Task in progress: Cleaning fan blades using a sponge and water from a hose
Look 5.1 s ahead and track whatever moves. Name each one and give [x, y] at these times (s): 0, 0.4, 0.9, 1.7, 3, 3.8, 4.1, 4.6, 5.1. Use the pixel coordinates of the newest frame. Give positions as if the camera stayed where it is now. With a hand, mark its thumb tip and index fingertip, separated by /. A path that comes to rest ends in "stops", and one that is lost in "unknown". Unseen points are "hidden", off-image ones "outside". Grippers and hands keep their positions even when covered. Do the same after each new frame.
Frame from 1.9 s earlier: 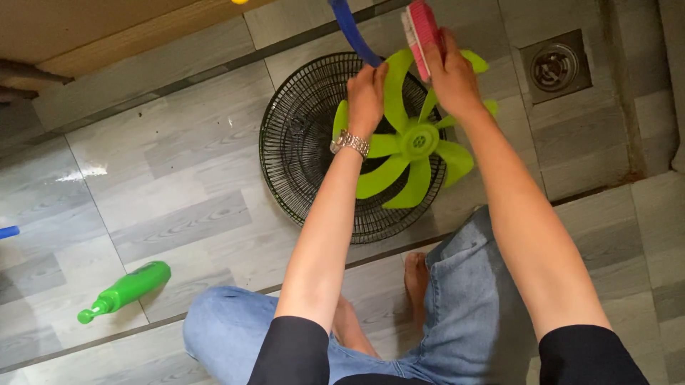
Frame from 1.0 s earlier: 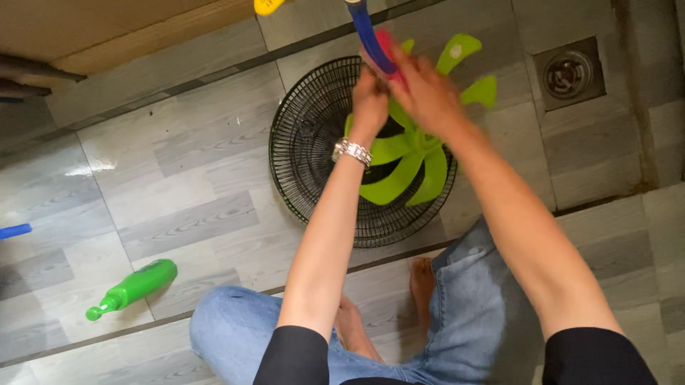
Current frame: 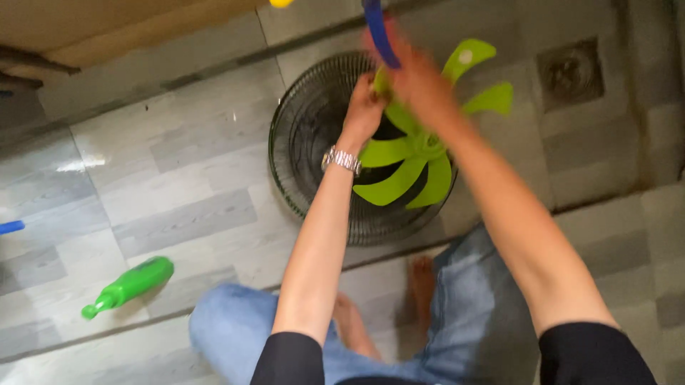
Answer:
lime green fan blade: [430, 140] [444, 146] [442, 147] [437, 149] [398, 115] [357, 56] [366, 46] [365, 34] [384, 47]
pink scrubbing sponge: [383, 41] [403, 24] [375, 50] [380, 53] [418, 52] [372, 61] [413, 48] [397, 43] [419, 37]
left hand: [388, 96]/[387, 78] [391, 99]/[388, 78] [398, 96]/[397, 73] [386, 114]/[382, 90] [328, 135]/[330, 124] [307, 123]/[308, 116] [315, 116]/[314, 107] [321, 113]/[319, 105] [339, 123]/[334, 114]
right hand: [386, 71]/[385, 50] [393, 67]/[399, 29] [389, 73]/[391, 54] [401, 73]/[404, 59] [432, 50]/[423, 43] [377, 79]/[373, 54] [397, 82]/[398, 50] [393, 74]/[394, 35] [410, 66]/[414, 35]

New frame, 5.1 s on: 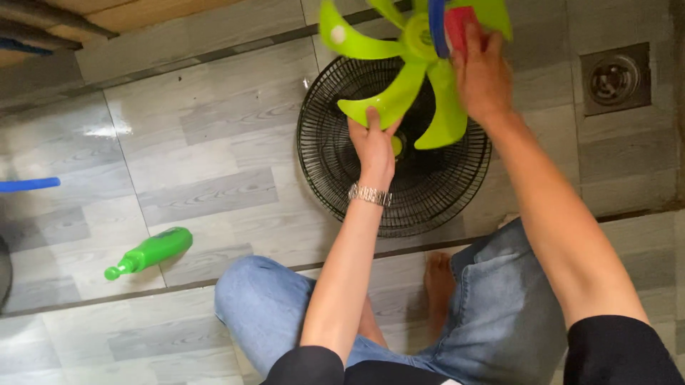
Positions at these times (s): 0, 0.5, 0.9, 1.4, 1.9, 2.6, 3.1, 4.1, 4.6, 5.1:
lime green fan blade: [424, 37] [475, 67] [473, 73] [431, 119] [422, 106] [452, 127] [456, 144] [425, 169] [345, 141] [347, 139]
pink scrubbing sponge: [461, 30] [403, 44] [411, 57] [439, 38] [476, 36] [466, 30] [427, 38] [496, 23] [459, 55] [447, 76]
left hand: [369, 110]/[364, 101] [400, 127]/[394, 115] [404, 119]/[400, 110] [369, 96]/[359, 79] [327, 66]/[334, 64] [364, 102]/[367, 97] [372, 117]/[374, 107] [346, 112]/[353, 114] [410, 171]/[414, 162] [435, 180]/[430, 163]
right hand: [448, 59]/[456, 28] [406, 74]/[413, 32] [413, 83]/[415, 45] [454, 36]/[450, 14] [482, 7]/[461, 12] [448, 53]/[461, 9] [429, 73]/[438, 29] [486, 39]/[501, 13] [468, 46]/[442, 43] [449, 67]/[443, 64]

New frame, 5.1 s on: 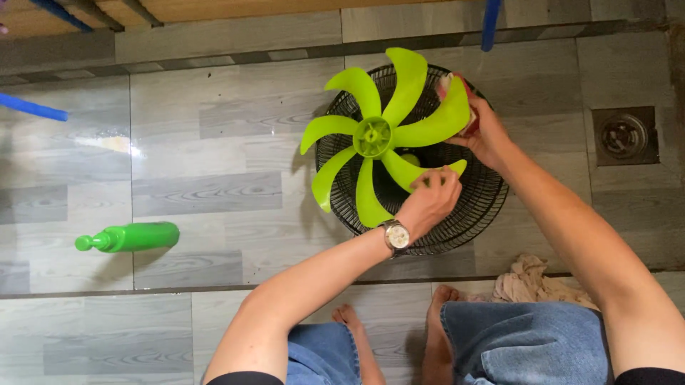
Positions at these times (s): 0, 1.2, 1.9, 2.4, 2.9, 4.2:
lime green fan blade: [372, 137] [393, 101] [395, 104] [394, 103] [400, 138] [412, 157]
pink scrubbing sponge: [462, 104] [526, 54] [443, 81] [440, 77] [476, 53] [460, 50]
left hand: [449, 185]/[445, 168] [377, 111]/[370, 103] [379, 107]/[365, 103] [377, 108]/[364, 107] [381, 134]/[369, 128] [401, 148]/[389, 142]
right hand: [467, 92]/[459, 98] [528, 64]/[534, 43] [450, 87]/[450, 62] [451, 102]/[455, 65] [481, 78]/[491, 46] [455, 82]/[461, 55]

